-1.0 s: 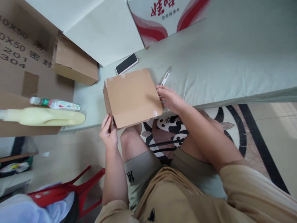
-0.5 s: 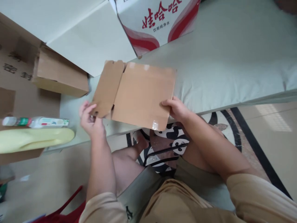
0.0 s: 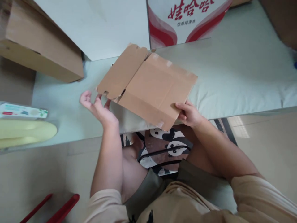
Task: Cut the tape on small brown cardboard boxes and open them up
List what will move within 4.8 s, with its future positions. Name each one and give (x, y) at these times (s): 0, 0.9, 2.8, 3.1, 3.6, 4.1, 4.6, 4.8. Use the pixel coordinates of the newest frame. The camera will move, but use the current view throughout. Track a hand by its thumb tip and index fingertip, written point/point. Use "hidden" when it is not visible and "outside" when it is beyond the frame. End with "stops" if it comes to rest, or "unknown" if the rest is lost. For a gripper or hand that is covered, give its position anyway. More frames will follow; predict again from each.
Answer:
flattened brown cardboard box: (148, 87) hidden (242, 7) (242, 7) (242, 7) hidden hidden hidden
small brown cardboard box: (41, 45) (41, 45) (150, 103) (159, 100) (146, 97) (148, 96) (156, 95) (157, 96)
left hand: (99, 99)/(87, 94) (110, 95)/(107, 93) (63, 109)/(72, 116) (85, 99)/(105, 90) (97, 96)/(108, 82) (93, 107)/(111, 115) (106, 101)/(123, 117) (119, 101)/(126, 118)

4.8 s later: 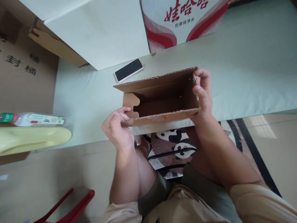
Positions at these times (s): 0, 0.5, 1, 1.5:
small brown cardboard box: (159, 99) (157, 104) (153, 101) (135, 72)
left hand: (115, 112)/(124, 127) (108, 119)/(124, 121) (119, 104)/(121, 99) (115, 97)/(131, 98)
right hand: (193, 88)/(190, 76) (187, 88)/(185, 79) (192, 92)/(188, 80) (165, 115)/(151, 104)

